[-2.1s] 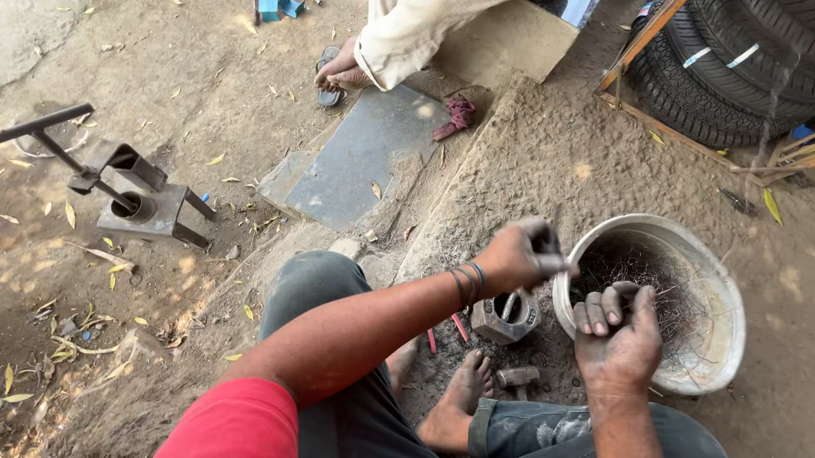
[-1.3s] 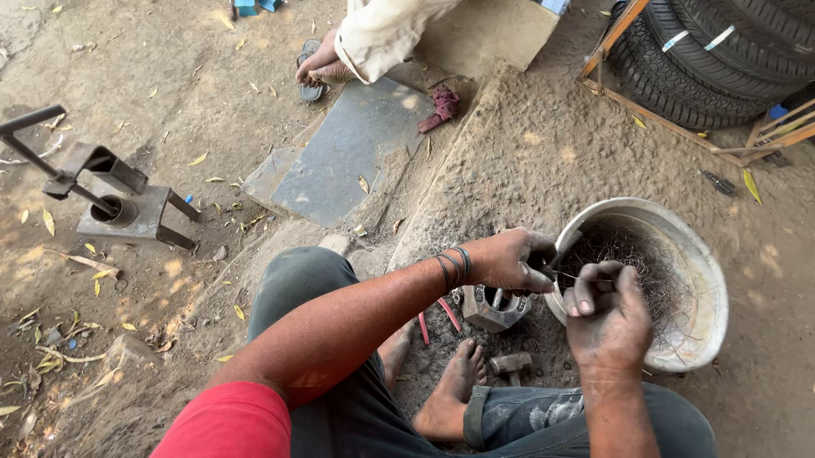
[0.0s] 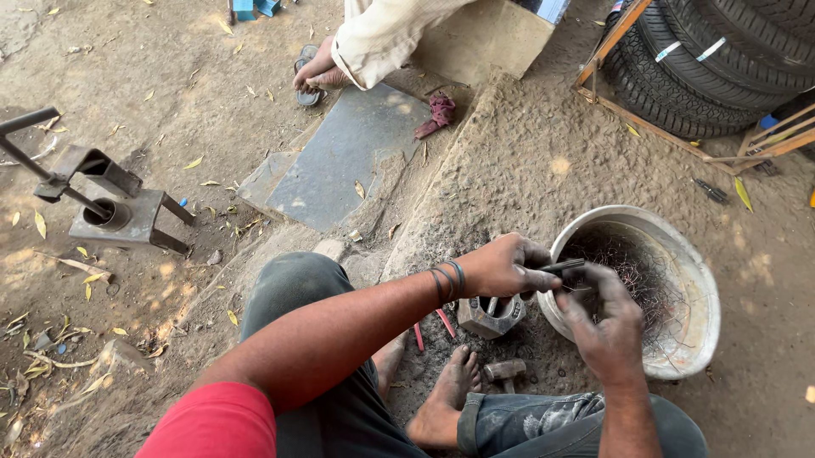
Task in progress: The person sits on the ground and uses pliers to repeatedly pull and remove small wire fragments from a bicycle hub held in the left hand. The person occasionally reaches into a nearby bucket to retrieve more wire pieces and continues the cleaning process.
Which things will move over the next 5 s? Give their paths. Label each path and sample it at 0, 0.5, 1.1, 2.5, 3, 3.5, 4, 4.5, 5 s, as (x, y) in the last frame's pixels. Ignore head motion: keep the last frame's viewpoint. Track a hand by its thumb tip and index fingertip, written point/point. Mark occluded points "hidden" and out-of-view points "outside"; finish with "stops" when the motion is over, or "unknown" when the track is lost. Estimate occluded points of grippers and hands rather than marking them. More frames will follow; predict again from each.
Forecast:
small dark metal rotor with shaft: (540, 272) (528, 214) (538, 255) (519, 225) (528, 191) (564, 198) (546, 193) (544, 214) (538, 210)
red-handled pliers: (430, 324) (430, 324) (430, 324) (430, 324) (430, 317) (473, 304) (541, 284) (668, 246) (586, 251)
left hand: (558, 288)/(554, 284) (542, 224)/(547, 222) (544, 269)/(550, 265) (526, 248)/(540, 236) (534, 210)/(543, 187) (565, 223)/(578, 184) (534, 195)/(564, 159) (540, 231)/(564, 190) (550, 237)/(561, 190)
right hand: (559, 295)/(566, 270) (522, 295)/(517, 296) (576, 277)/(574, 273) (614, 270)/(666, 266) (440, 325)/(450, 311) (413, 330)/(421, 319) (451, 262)/(446, 254) (637, 279)/(631, 287) (552, 280)/(559, 273)

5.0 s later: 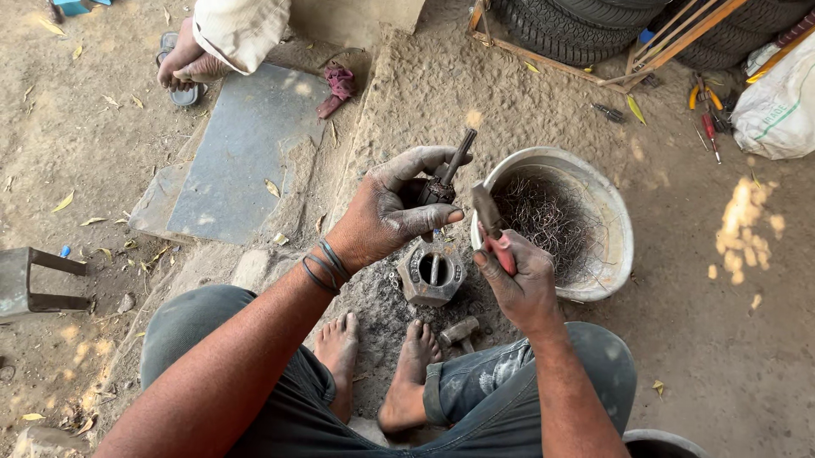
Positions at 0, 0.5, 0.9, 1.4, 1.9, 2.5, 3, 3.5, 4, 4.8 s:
small dark metal rotor with shaft: (439, 190) (446, 190) (437, 184) (438, 180) (439, 185) (415, 159) (431, 187) (388, 140) (360, 138) (450, 219)
red-handled pliers: (494, 232) (503, 224) (492, 227) (490, 228) (482, 227) (490, 224) (532, 206) (557, 202) (452, 276) (411, 315)
left hand: (458, 218)/(460, 161) (451, 223)/(455, 161) (441, 209)/(448, 153) (438, 205)/(457, 160) (435, 207)/(458, 169) (405, 160)/(420, 128) (426, 170)/(455, 154) (414, 146)/(401, 137) (393, 136)/(379, 137) (451, 244)/(465, 215)
right hand: (476, 258)/(482, 247) (483, 243)/(492, 236) (474, 246)/(485, 235) (477, 247)/(490, 236) (479, 246)/(494, 242) (475, 251)/(474, 235) (506, 230)/(504, 229) (529, 223)/(525, 222) (456, 298)/(470, 293) (467, 240)/(460, 242)

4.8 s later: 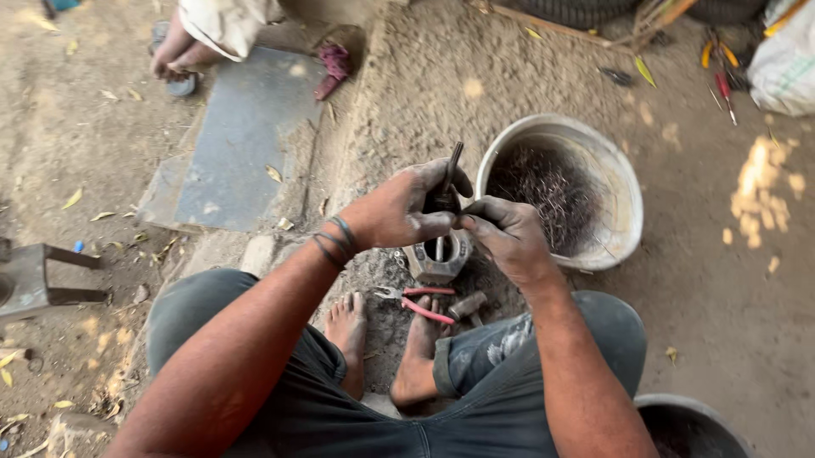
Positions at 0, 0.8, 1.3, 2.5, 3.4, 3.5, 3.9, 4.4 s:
small dark metal rotor with shaft: (444, 197) (455, 210) (439, 177) (442, 169) (466, 215) (460, 202) (459, 192) (455, 164)
left hand: (447, 224)/(461, 193) (466, 229)/(465, 205) (433, 186)/(456, 166) (459, 183)/(466, 168) (485, 251)/(475, 208) (487, 233)/(473, 195) (489, 220)/(473, 191) (468, 181)/(466, 175)
right hand: (465, 220)/(458, 221) (513, 203)/(503, 204) (566, 183)/(554, 183) (487, 208)/(479, 207) (535, 186)/(524, 189) (551, 183)/(534, 188) (555, 172)/(535, 186) (481, 204)/(488, 185)

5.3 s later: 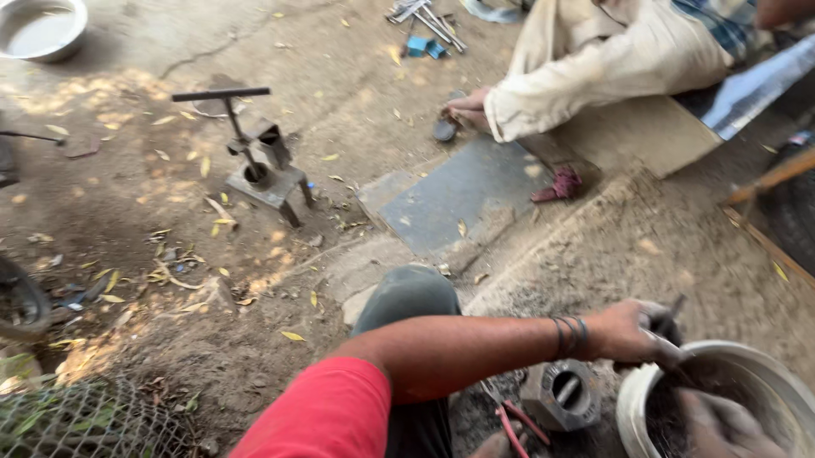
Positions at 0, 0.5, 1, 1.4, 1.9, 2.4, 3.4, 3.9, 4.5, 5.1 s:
small dark metal rotor with shaft: (661, 326) (657, 368) (642, 316) (654, 349) (685, 371) (696, 360) (679, 314) (676, 332) (674, 322) (668, 318)
red-handled pliers: (509, 415) (509, 415) hidden hidden hidden (497, 398) (635, 374) outside (711, 395) (689, 389)
left hand: (684, 357)/(677, 350) (672, 420)/(650, 375) (649, 345)/(647, 331) (655, 368)/(672, 354) (682, 386)/(714, 362) (689, 376)/(719, 357) (669, 307)/(714, 292) (660, 319)/(723, 323) (675, 350)/(704, 312) (678, 350)/(714, 309)
right hand: (691, 402)/(691, 403) (782, 432)/(757, 444) outside (814, 455)/outside (654, 392)/(671, 391) (495, 411)/(504, 410) (643, 378)/(631, 374) outside (678, 399)/(664, 397) (668, 400)/(685, 399)

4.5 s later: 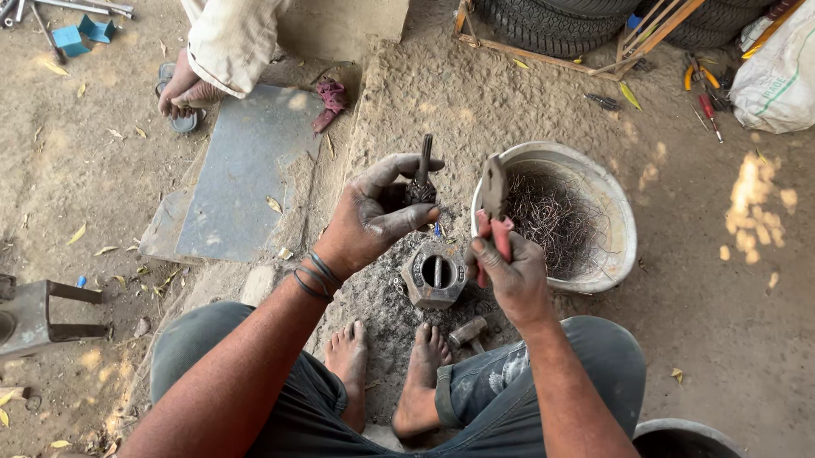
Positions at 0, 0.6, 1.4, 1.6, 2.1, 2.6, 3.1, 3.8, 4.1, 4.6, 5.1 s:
small dark metal rotor with shaft: (422, 192) (411, 196) (417, 203) (417, 204) (411, 191) (417, 178) (413, 187) (421, 190) (411, 193) (403, 185) (397, 193)
red-handled pliers: (493, 219) (473, 231) (475, 239) (472, 241) (460, 237) (456, 231) (467, 239) (468, 240) (460, 246) (430, 259) (436, 252)
left hand: (435, 216)/(437, 167) (437, 215)/(433, 163) (438, 224)/(446, 176) (439, 226)/(445, 175) (439, 215)/(426, 159) (415, 181)/(423, 164) (404, 180)/(426, 168) (418, 190)/(432, 176) (427, 200)/(431, 181) (397, 167)/(415, 194) (386, 165)/(413, 183)
right hand: (475, 240)/(470, 244) (465, 251)/(477, 239) (467, 263)/(479, 246) (466, 269)/(475, 252) (444, 263)/(451, 250) (442, 260)/(442, 246) (454, 262)/(461, 247) (454, 267)/(465, 250) (448, 273)/(459, 257) (426, 288)/(420, 284) (431, 277)/(419, 277)

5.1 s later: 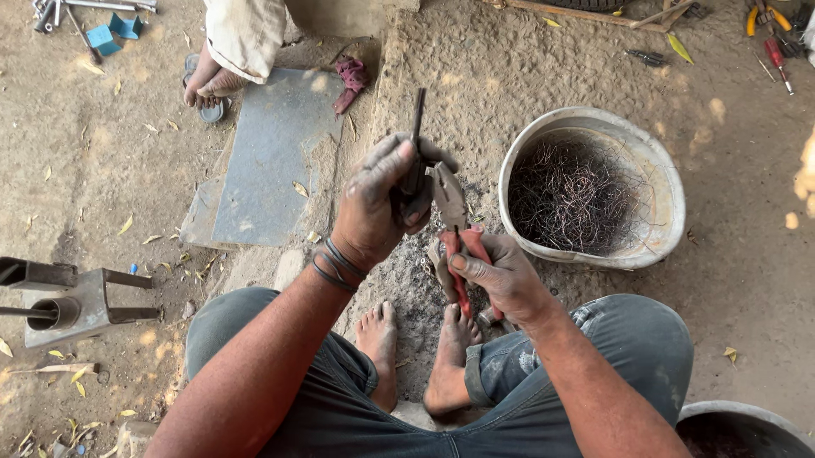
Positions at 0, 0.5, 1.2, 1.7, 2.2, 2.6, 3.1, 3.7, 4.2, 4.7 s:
small dark metal rotor with shaft: (411, 170) (397, 154) (353, 124) (407, 160) (367, 138) (394, 149) (451, 200) (435, 169) (456, 197) (462, 212)
red-handled pliers: (457, 232) (452, 231) (445, 242) (542, 195) (510, 204) (447, 294) (421, 304) stops
left hand: (397, 141)/(429, 158) (372, 120)/(416, 140) (320, 103)/(358, 98) (392, 129)/(422, 141) (360, 113)/(377, 124) (398, 130)/(405, 135) (449, 165)/(468, 187) (458, 167)/(443, 170) (453, 162)/(471, 187) (472, 179)/(476, 200)
right hand: (452, 258)/(440, 258) (449, 255)/(434, 249) (433, 272)/(432, 253) (518, 220)/(506, 228) (495, 223)/(495, 213) (438, 288)/(456, 283) (515, 197)/(492, 187) (526, 226)/(498, 244) (650, 176)/(615, 184) (510, 209)/(497, 203)

